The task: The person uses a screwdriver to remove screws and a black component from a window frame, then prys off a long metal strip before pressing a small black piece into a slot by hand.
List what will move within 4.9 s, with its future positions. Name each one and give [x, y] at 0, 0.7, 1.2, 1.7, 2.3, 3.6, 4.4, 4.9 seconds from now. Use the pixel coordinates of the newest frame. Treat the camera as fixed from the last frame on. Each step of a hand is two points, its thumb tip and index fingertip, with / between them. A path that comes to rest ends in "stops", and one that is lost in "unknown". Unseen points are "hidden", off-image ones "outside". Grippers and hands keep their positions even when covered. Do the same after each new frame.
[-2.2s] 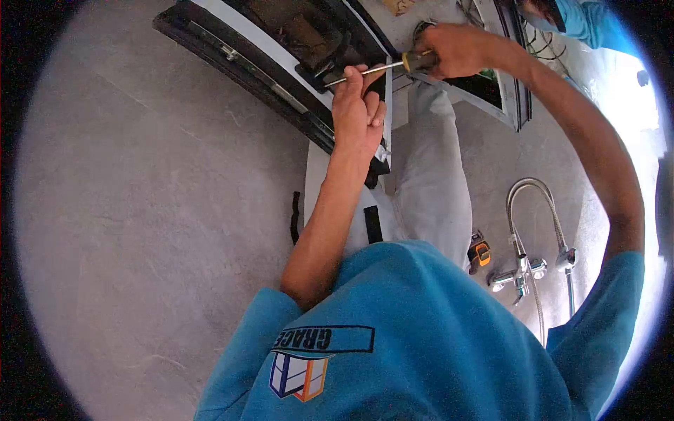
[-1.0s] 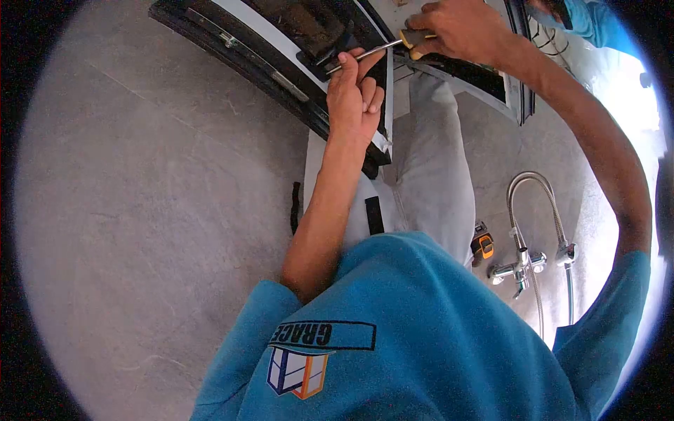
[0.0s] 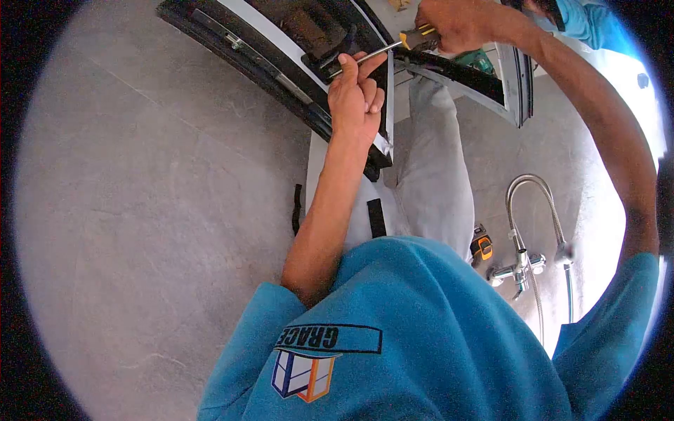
yellow and black screwdriver: [398, 43] [398, 41] [429, 45] [400, 83] [408, 89] [366, 84] stops
black and white hinged window frame: [304, 37] [304, 37] [304, 37] [304, 37] [304, 37] [310, 39] [322, 52] [322, 54]
left hand: [337, 54]/[363, 56] [338, 55]/[365, 55] [341, 65]/[377, 69] [371, 91]/[367, 60] [365, 86]/[362, 75] [269, 16]/[269, 1] [263, 19]/[262, 10] [264, 18]/[263, 10]
right hand: [448, 45]/[458, 36] [452, 52]/[435, 43] [453, 59]/[451, 44] [385, 99]/[387, 80] [383, 84]/[374, 80] [341, 72]/[335, 77] stops

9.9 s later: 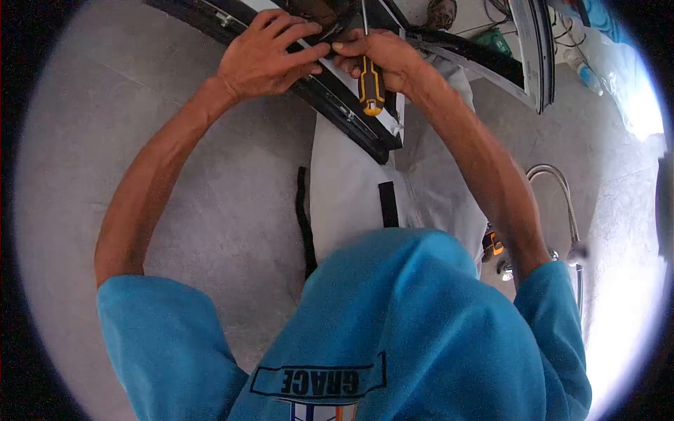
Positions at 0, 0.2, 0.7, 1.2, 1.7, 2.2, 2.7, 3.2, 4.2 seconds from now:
black and white hinged window frame: [314, 20] [316, 19] [324, 37] [325, 33] [321, 24] [316, 22] [314, 21] [315, 28] [320, 28]
left hand: [309, 67]/[327, 46] [312, 68]/[324, 38] [319, 68]/[318, 37] [321, 70]/[313, 38] [329, 52]/[339, 19] [311, 36]/outside [327, 33]/[354, 25] [320, 40]/[336, 38] [333, 28]/outside
right hand: [335, 44]/[332, 47] [335, 44]/[336, 52] [335, 49]/[332, 54] [341, 45]/[335, 52] [347, 50]/[340, 50] [345, 48]/[335, 51] [340, 49]/[330, 50] stops

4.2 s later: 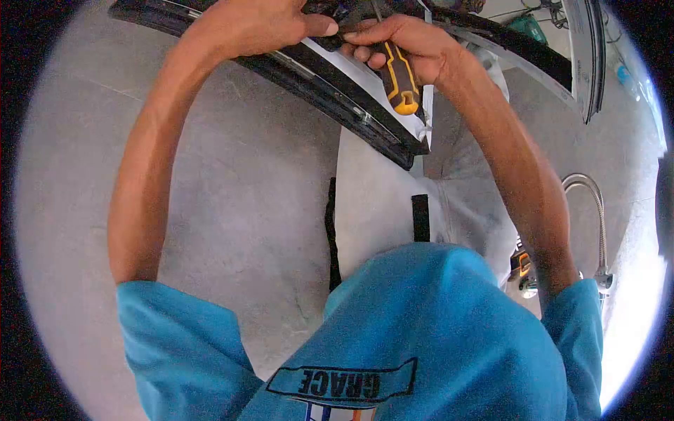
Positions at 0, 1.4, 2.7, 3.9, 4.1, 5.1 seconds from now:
yellow and black screwdriver: [389, 44] [387, 50] [396, 66] [308, 77] [296, 81] [242, 82]
black and white hinged window frame: [321, 15] [322, 23] [318, 7] outside outside [280, 10]
left hand: [330, 16]/outside [299, 12]/outside outside/[228, 413] [288, 19]/[352, 22] [283, 21]/[338, 25] [224, 67]/[220, 53]
right hand: [346, 41]/[340, 46] [344, 31]/[343, 39] [360, 44]/[351, 43] [358, 138]/[323, 81] [376, 52]/[349, 13] [347, 39]/[347, 40]

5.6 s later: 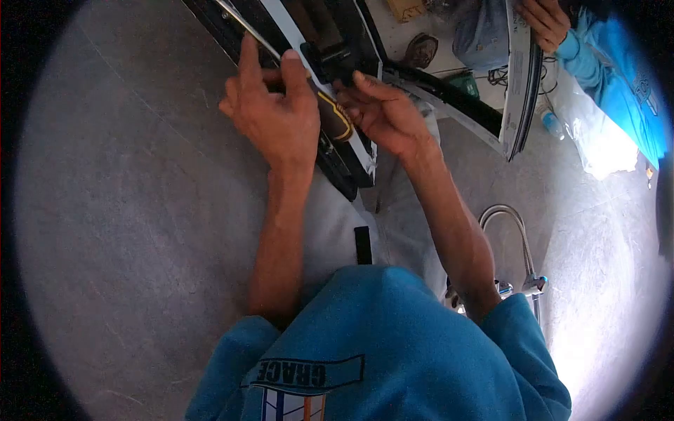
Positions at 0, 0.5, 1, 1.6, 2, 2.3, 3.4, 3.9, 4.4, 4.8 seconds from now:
yellow and black screwdriver: [295, 72] [291, 76] [294, 85] [293, 86] [289, 87] [289, 85] [296, 92] stops
black and white hinged window frame: [318, 37] [320, 42] [321, 45] [318, 50] [314, 52] [315, 51] [316, 48] [315, 48] [315, 48] [315, 41]
left hand: [296, 60]/[263, 36] [308, 68]/[288, 37] [295, 72]/[276, 41] [298, 72]/[275, 41] [298, 71]/[274, 42] [297, 70]/[274, 41] [325, 79]/[283, 38] [342, 77]/[280, 40] [339, 74]/[278, 37] [329, 75]/[282, 37]
right hand: [362, 77]/[345, 79] [358, 73]/[346, 73] [345, 75]/[340, 73] [342, 77]/[339, 73] [333, 79]/[334, 75] [334, 80]/[335, 76] [337, 77]/[333, 68] [338, 68]/[326, 68] [333, 67]/[322, 72] [333, 61]/[322, 66]

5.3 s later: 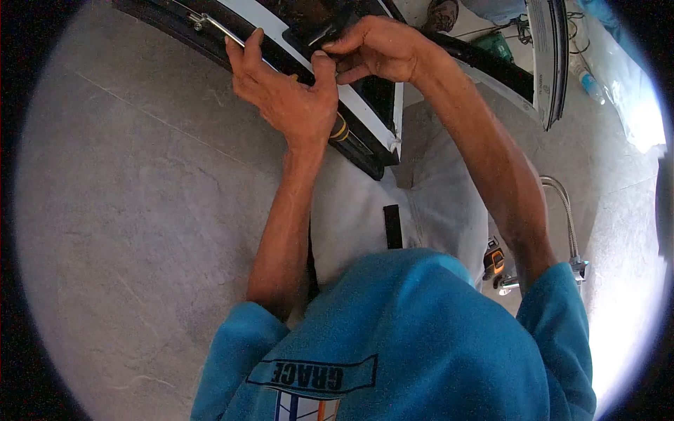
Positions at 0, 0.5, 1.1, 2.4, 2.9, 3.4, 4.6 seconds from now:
black and white hinged window frame: [302, 24] [302, 29] [303, 34] [305, 51] [306, 49] [306, 40] [311, 37]
left hand: [320, 56]/[257, 31] [323, 63]/[260, 34] [325, 67]/[259, 37] [322, 65]/[288, 31] [325, 64]/[288, 31] [328, 58]/[296, 28] [304, 48]/outside
right hand: [324, 47]/[319, 52] [331, 50]/[324, 60] [324, 52]/[322, 60] [338, 58]/[326, 59] [339, 50]/[331, 54] [335, 53]/[330, 50] [334, 50]/[322, 55]

